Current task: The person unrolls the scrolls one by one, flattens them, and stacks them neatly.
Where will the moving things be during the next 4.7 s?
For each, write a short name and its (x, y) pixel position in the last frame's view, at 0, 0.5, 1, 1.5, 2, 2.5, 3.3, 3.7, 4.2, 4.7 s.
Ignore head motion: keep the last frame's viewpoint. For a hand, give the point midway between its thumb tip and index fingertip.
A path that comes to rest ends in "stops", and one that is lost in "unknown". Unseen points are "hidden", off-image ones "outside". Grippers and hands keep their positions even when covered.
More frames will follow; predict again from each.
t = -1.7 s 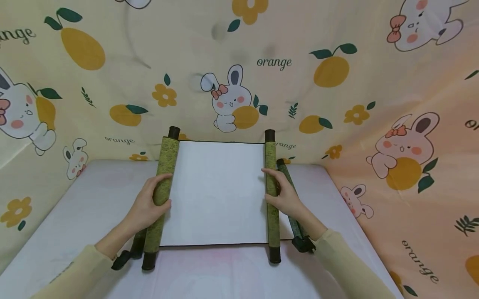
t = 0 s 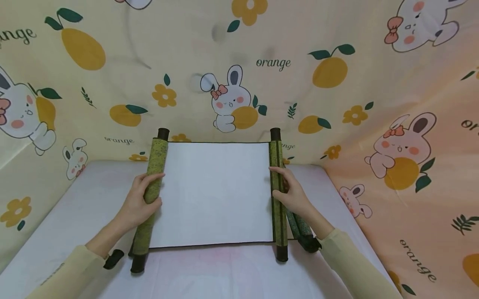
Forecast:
left hand: (166, 186) (167, 187) (164, 185) (159, 185) (162, 187) (155, 184) (147, 181) (147, 185) (150, 185) (145, 185)
right hand: (276, 179) (272, 181) (276, 181) (281, 181) (279, 182) (283, 181) (288, 181) stops

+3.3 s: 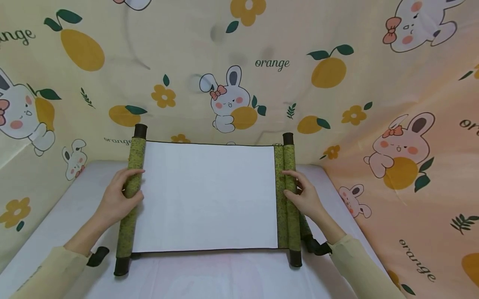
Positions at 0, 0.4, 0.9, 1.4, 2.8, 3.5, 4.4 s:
left hand: (147, 181) (146, 185) (150, 186) (145, 186) (136, 172) (133, 170) (130, 173)

